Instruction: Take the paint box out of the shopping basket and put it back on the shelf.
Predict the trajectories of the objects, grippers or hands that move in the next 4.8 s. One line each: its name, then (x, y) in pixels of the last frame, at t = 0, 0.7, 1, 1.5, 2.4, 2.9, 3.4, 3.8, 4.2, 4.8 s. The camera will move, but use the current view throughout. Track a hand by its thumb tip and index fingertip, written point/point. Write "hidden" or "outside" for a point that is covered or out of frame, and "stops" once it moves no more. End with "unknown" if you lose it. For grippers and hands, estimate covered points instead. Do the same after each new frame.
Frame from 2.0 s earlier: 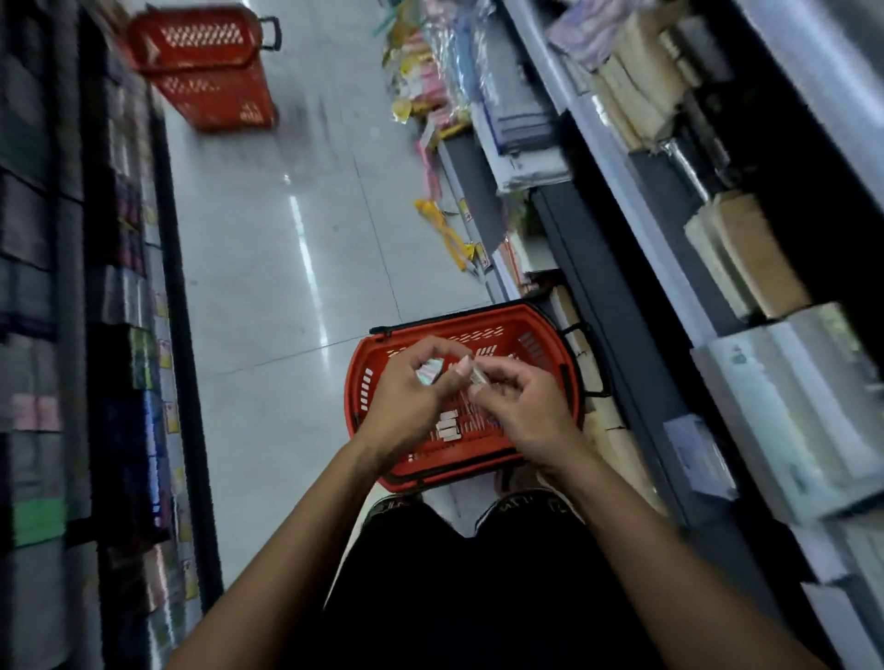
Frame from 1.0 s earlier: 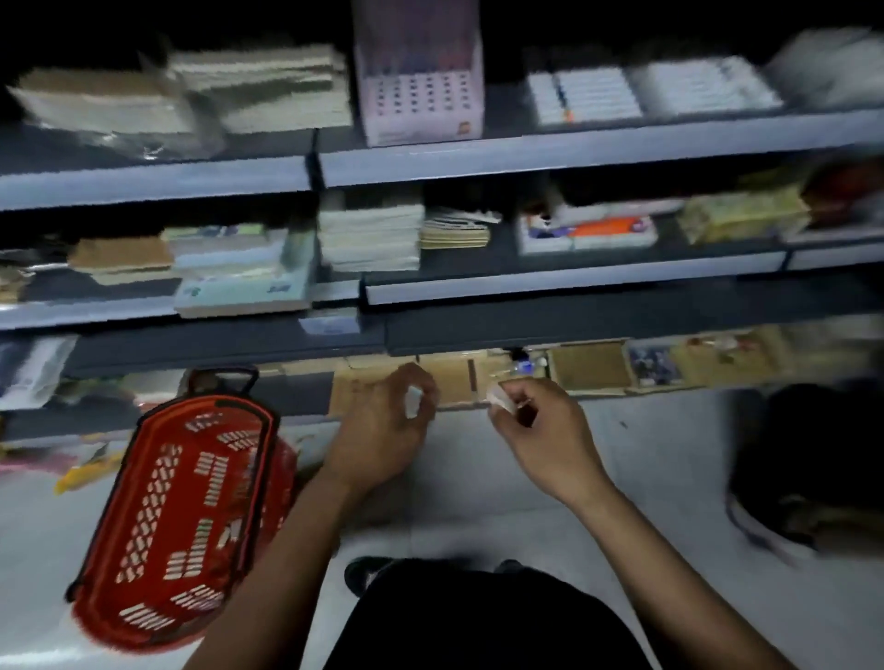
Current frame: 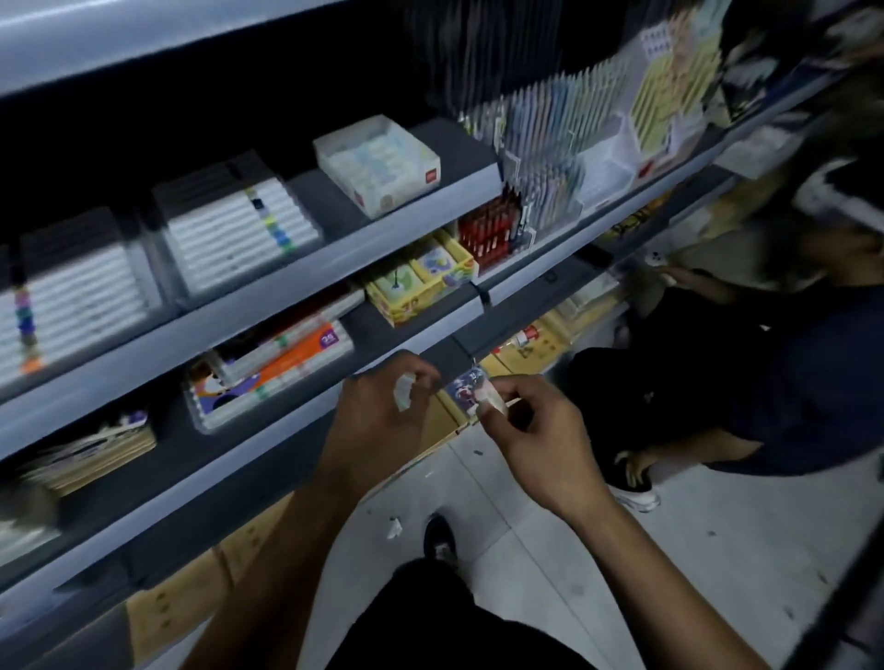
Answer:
small white eraser: (489, 398) (479, 210) (438, 168) (366, 152) (350, 122) stops
small white eraser: hidden hidden hidden hidden hidden (366, 175) (367, 151) (382, 116) (378, 130) (376, 132)
handful of small white erasers: (403, 391) (404, 213) (371, 198) (362, 202) (365, 204) (367, 206) (354, 207) (339, 200) (359, 209) (358, 212)
left hand: (425, 376)/(425, 380) (411, 202)/(426, 187) (377, 180)/(380, 162) (370, 192)/(383, 183) (320, 119)/(369, 182) (293, 162)/(359, 179) (311, 161)/(351, 174) (363, 175)/(360, 169) (373, 195)/(381, 185) (372, 194)/(379, 187)
right hand: (481, 404)/(482, 395) (473, 223)/(470, 210) (443, 180)/(429, 162) (368, 155)/(364, 155) (365, 151)/(360, 160) (370, 205)/(366, 189) (376, 178)/(359, 158) (388, 130)/(374, 120) (374, 126)/(365, 126) (376, 118)/(372, 132)

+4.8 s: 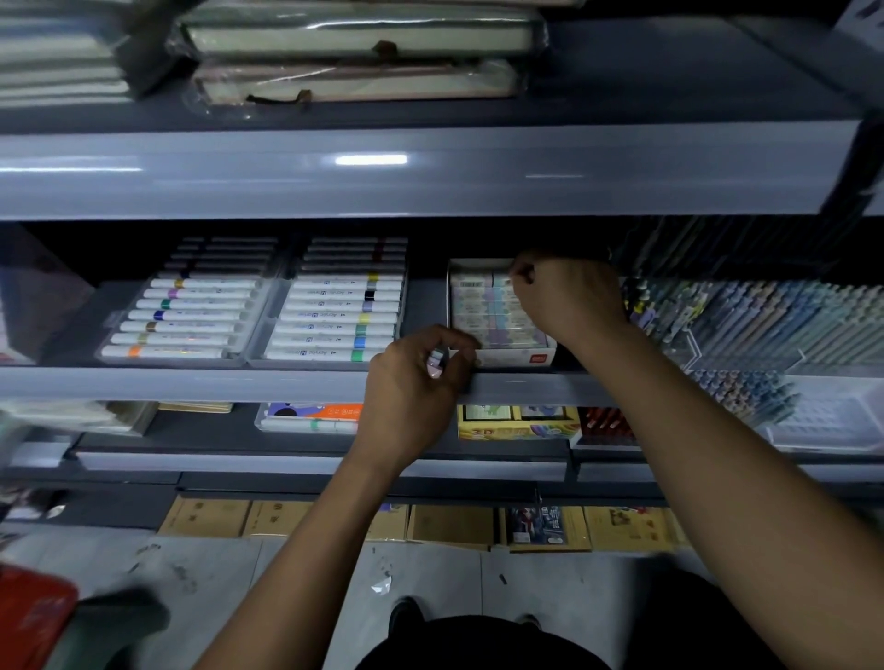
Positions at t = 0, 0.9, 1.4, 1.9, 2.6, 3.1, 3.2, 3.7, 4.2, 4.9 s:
small white eraser: hidden (443, 353) (497, 296) (480, 288) (469, 286) stops
small white eraser: hidden hidden hidden hidden (435, 339) (471, 313) (495, 298) (516, 286) stops
handful of small white erasers: (437, 362) (424, 357) (433, 360) (440, 364) (432, 343) (439, 348) (440, 360) (442, 372) (444, 363) (475, 340)
left hand: (461, 351)/(473, 347) (402, 301)/(435, 338) (468, 350)/(472, 341) (467, 357)/(475, 349) (445, 410)/(455, 313) (457, 394)/(470, 330) (462, 384)/(472, 340) (463, 374)/(469, 348) (457, 367)/(470, 343) (446, 324)/(455, 334)
right hand: (526, 267)/(519, 274) (435, 368)/(448, 356) (488, 309)/(494, 282) (478, 293)/(477, 289) (452, 347)/(463, 335) (478, 323)/(476, 307) (495, 314)/(494, 301) (519, 291)/(510, 275) (530, 282)/(524, 303) (471, 347)/(475, 333)

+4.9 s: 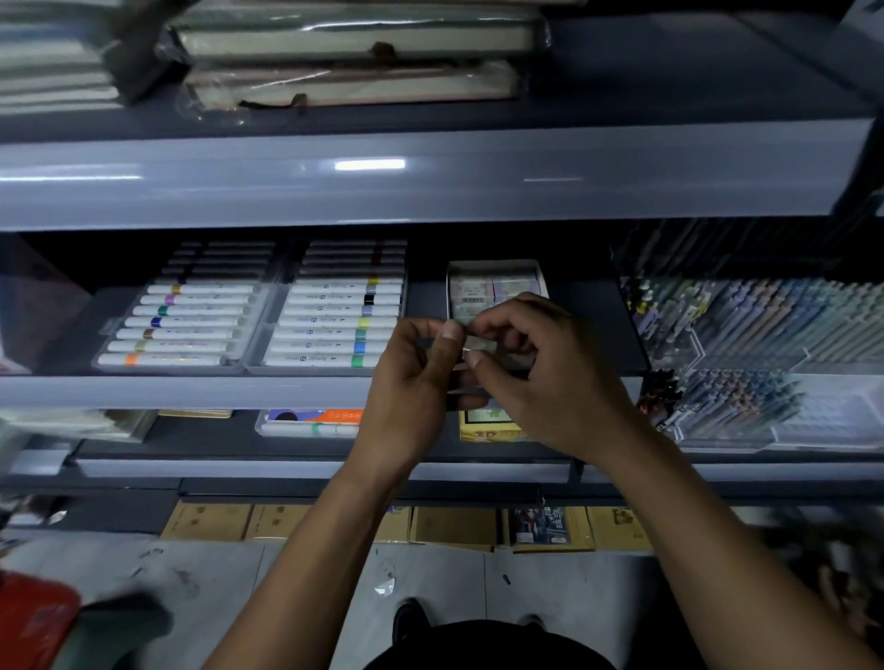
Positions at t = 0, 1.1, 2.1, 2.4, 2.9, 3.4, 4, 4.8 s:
handful of small white erasers: (477, 345) (494, 303) hidden hidden hidden hidden hidden hidden
left hand: (447, 329)/(457, 339) (449, 367)/(463, 348) (364, 525)/(368, 517) (267, 634)/(271, 616) outside outside outside outside
right hand: (473, 352)/(477, 338) (486, 301)/(478, 309) (441, 503)/(443, 503) (374, 572)/(374, 569) outside outside outside outside

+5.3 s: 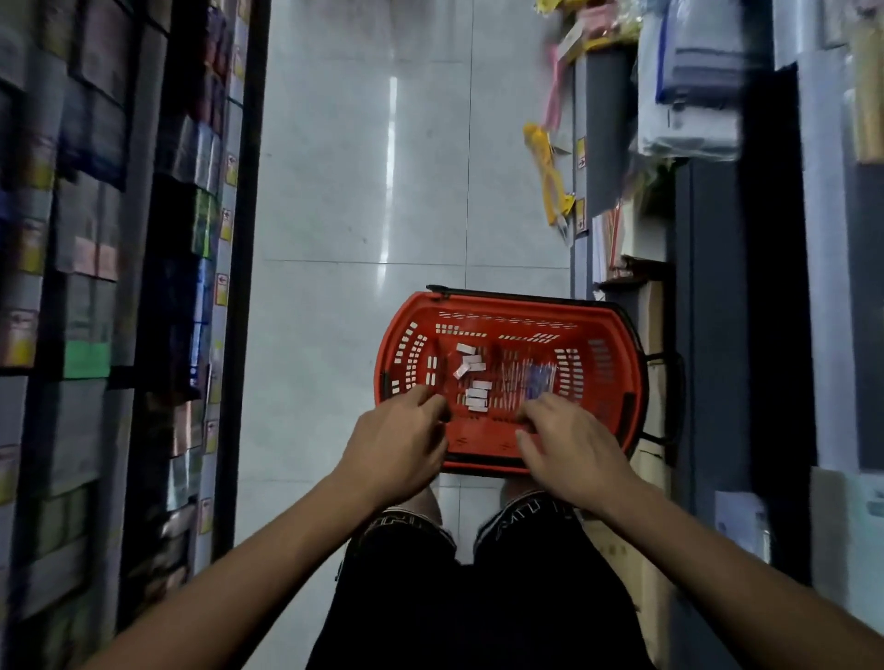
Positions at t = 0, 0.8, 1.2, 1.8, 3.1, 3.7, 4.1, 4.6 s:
left hand: (448, 426)/(444, 416) (464, 391)/(461, 399) (460, 388)/(462, 397) (453, 382)/(463, 388) (455, 380)/(462, 382) (460, 374)/(467, 382) (455, 382)/(459, 385) (455, 383)/(460, 385)
right hand: (518, 427)/(518, 419) (478, 396)/(482, 388) (476, 396)/(478, 386) (487, 385)/(483, 380) (472, 399)/(476, 386) (459, 392)/(458, 390) (477, 402)/(475, 396) (477, 401)/(478, 393)

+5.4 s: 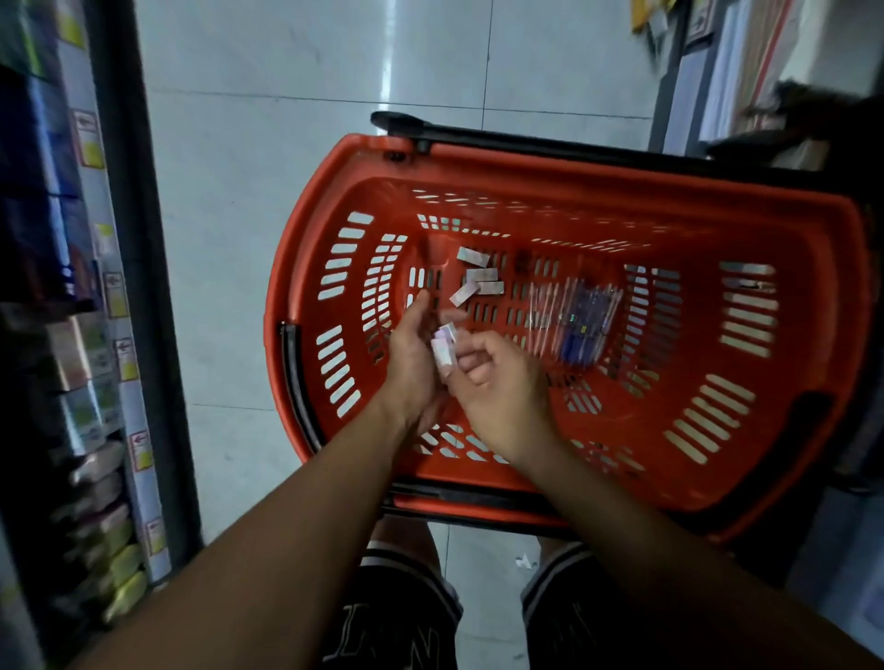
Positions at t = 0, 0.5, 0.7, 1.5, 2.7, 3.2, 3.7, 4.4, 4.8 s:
handful of small white erasers: (443, 348) (445, 365) hidden hidden hidden hidden hidden outside outside
small white eraser: hidden (489, 346) (486, 343) (490, 338) hidden hidden hidden outside outside
left hand: (429, 293)/(467, 321) (451, 317)/(455, 334) (449, 321)/(451, 334) (461, 328)/(466, 337) unknown
right hand: (446, 369)/(454, 354) (506, 353)/(504, 343) (497, 356)/(497, 342) (493, 348)/(504, 347) unknown

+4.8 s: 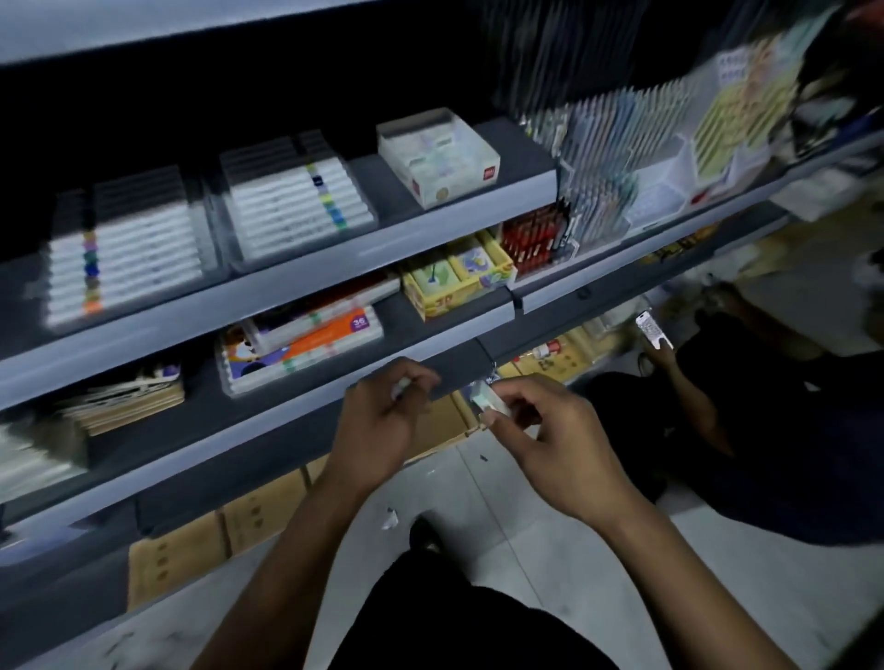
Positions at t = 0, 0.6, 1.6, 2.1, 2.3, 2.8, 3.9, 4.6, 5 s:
handful of small white erasers: (402, 388) (406, 234) (426, 190) (427, 193) (419, 186) (410, 187) (413, 212) (422, 193) (428, 180)
small white eraser: (489, 401) (472, 200) (479, 87) (470, 98) stops
small white eraser: hidden hidden hidden hidden hidden (431, 164) (442, 152) (437, 138) (437, 138)
left hand: (425, 379)/(441, 386) (421, 225)/(437, 226) (438, 180)/(442, 171) (438, 183)/(442, 172) (427, 156)/(442, 169) (357, 150)/(405, 175) (419, 193)/(433, 186) (409, 171)/(432, 181) (396, 139)/(423, 146)
right hand: (490, 413)/(487, 401) (477, 252)/(476, 238) (454, 132)/(443, 116) (456, 132)/(450, 139) (462, 129)/(455, 137) (429, 206)/(427, 186) (441, 163)/(448, 162) (431, 140)/(428, 146) (436, 210)/(440, 186)

